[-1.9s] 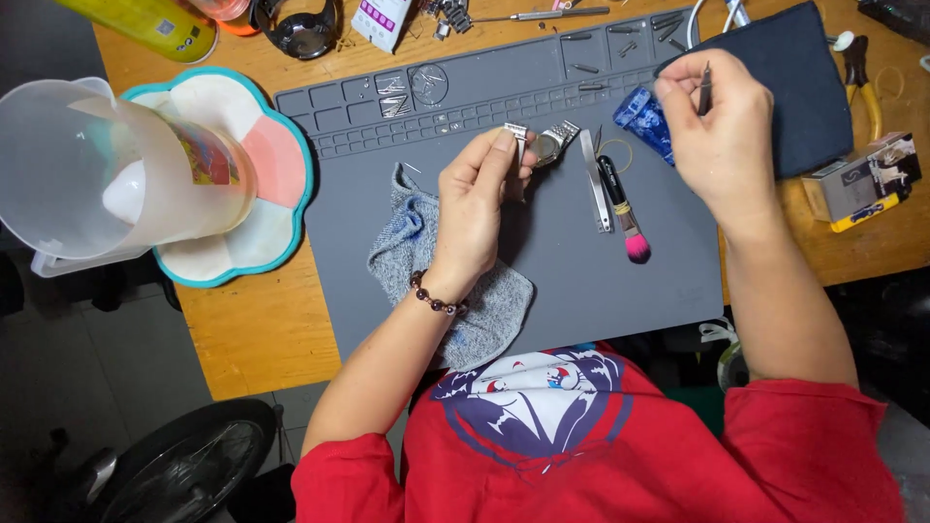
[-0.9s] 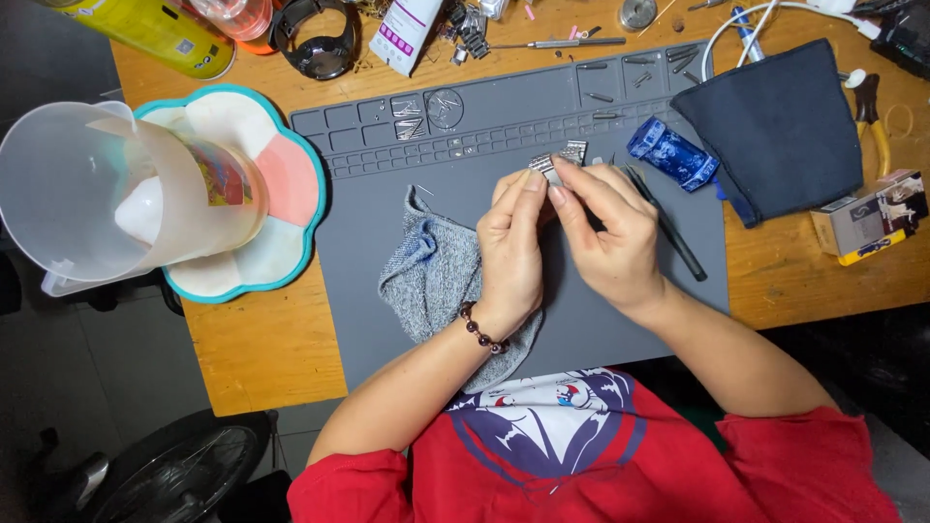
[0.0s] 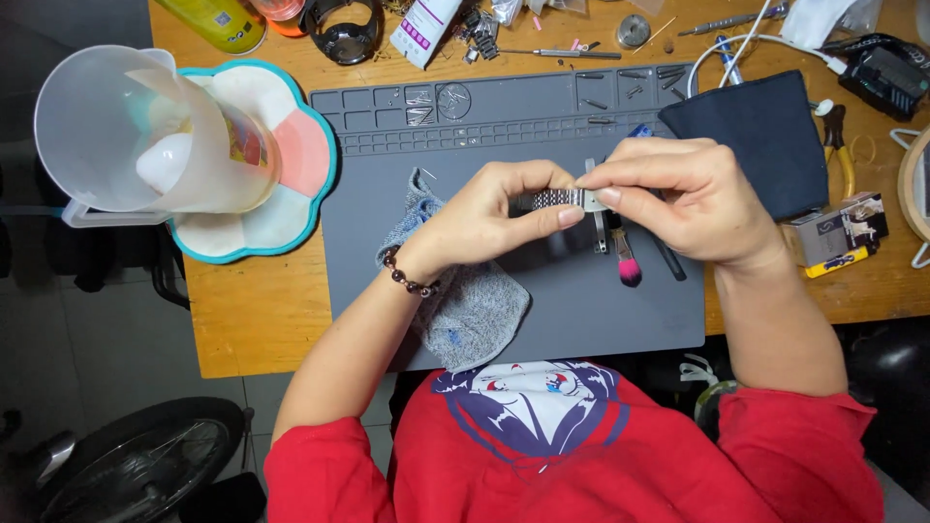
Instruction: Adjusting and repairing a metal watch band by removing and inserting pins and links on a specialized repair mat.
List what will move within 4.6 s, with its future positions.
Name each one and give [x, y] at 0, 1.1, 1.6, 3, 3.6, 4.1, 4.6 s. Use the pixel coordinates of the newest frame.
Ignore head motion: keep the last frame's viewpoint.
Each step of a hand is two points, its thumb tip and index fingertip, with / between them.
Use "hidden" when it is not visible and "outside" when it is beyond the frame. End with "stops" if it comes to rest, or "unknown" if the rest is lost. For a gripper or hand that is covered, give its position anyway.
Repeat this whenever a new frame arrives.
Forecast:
metal link-band wristwatch: [552, 199] [514, 188] [521, 204] [535, 170] [530, 190] [523, 179] [521, 178]
black tweezers: [668, 259] [668, 259] [637, 184] [611, 153] [587, 162] [562, 177] hidden
silver folding watch clasp: [594, 200] [557, 184] [569, 206] [571, 162] [543, 165] [554, 174] [552, 171]
left hand: [578, 215]/[585, 210] [535, 195]/[530, 201] [547, 213]/[541, 218] [556, 169]/[549, 177] [531, 196]/[520, 203] [545, 183]/[536, 190] [545, 181]/[533, 189]
right hand: [598, 191]/[581, 184] [681, 121]/[679, 118] [648, 205]/[644, 176] [625, 168]/[579, 143] [581, 176]/[558, 158] stops

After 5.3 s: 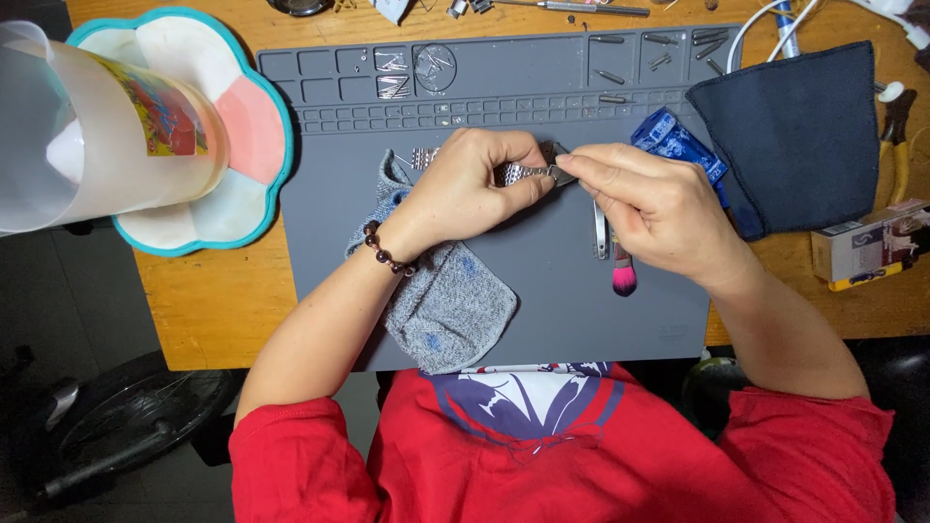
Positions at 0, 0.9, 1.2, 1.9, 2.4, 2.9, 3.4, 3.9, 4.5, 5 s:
metal link-band wristwatch: [519, 173] [519, 177] [522, 177] [525, 178] [521, 179] [467, 157] [516, 178] [440, 161] [421, 185] [405, 186]
black tweezers: hidden hidden hidden hidden hidden [594, 190] [641, 206] [561, 171] [639, 210] [668, 208]
silver folding watch clasp: [558, 166] [562, 165] [572, 170] [574, 176] [571, 178] [572, 195] [587, 201] [554, 210] stops
left hand: [550, 179]/[538, 188] [550, 184]/[538, 196] [549, 183]/[556, 189] [551, 183]/[558, 192] [548, 181]/[553, 194] [549, 218]/[549, 217] [544, 179]/[538, 186] [479, 158]/[466, 166] [298, 89]/[325, 124] [336, 87]/[358, 96]
right hand: [600, 179]/[562, 161] [611, 179]/[563, 168] [597, 176]/[562, 171] [594, 180]/[568, 167] [595, 180]/[566, 169] [584, 216]/[580, 196] [597, 194]/[604, 199] [564, 173]/[544, 157] [624, 207]/[633, 201] [623, 204]/[642, 199]

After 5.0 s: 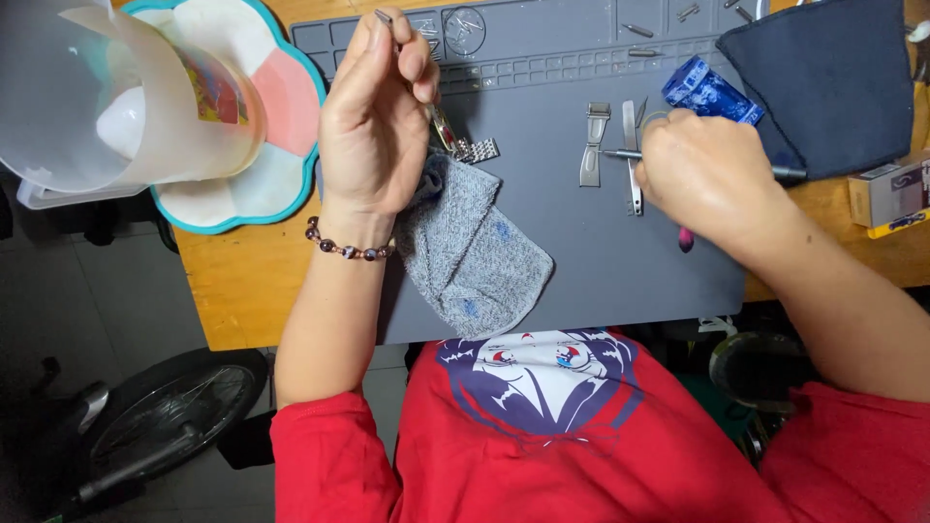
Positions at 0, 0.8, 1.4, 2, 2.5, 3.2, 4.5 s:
metal link-band wristwatch: [448, 134] [460, 118] [502, 130] [563, 181] [476, 205] [472, 154] [516, 238]
black tweezers: [697, 163] [629, 78] [733, 173] [724, 176] [724, 176] [724, 176] hidden
left hand: [382, 33]/[402, 42] [386, 45]/[390, 40] [423, 63]/[434, 37] [503, 88]/[525, 69] [465, 100]/[472, 107] [380, 67]/[394, 63] [526, 161]/[552, 151]
right hand: [650, 163]/[669, 157] [603, 100]/[619, 99] [739, 159]/[748, 135] [544, 202]/[533, 194] [611, 97]/[609, 90] [513, 189]/[517, 193] [580, 155]/[597, 117]

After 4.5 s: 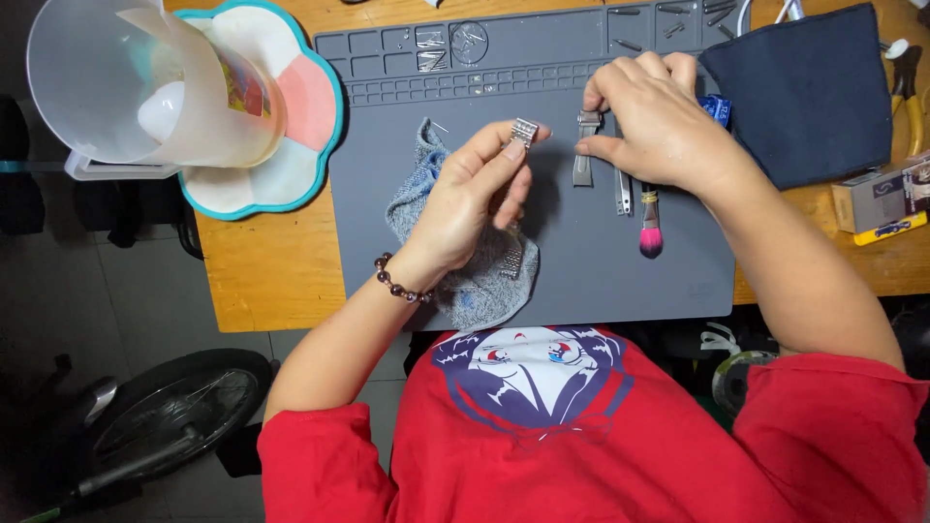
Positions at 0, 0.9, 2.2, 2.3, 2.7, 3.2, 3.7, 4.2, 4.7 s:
metal link-band wristwatch: [511, 218] [509, 230] [565, 157] [571, 155] [555, 164] [552, 168] [560, 161] hidden hidden
silver folding watch clasp: [586, 148] [615, 138] [613, 138] [613, 140] [597, 132] [609, 126] [618, 118] [605, 126] [596, 131]
left hand: [521, 145]/[546, 138] [572, 151]/[575, 168] [592, 157]/[591, 135] [592, 158]/[593, 130] [572, 148]/[577, 121] [579, 143]/[579, 117] [586, 147]/[588, 109] [576, 140]/[584, 116] [554, 134]/[591, 135]
right hand: [577, 152]/[592, 117] [625, 131]/[604, 108] [633, 147]/[609, 106] [628, 151]/[611, 111] [607, 147]/[605, 116] [620, 135]/[608, 110] [609, 122]/[617, 99] [609, 137]/[603, 124] [601, 134]/[600, 120]

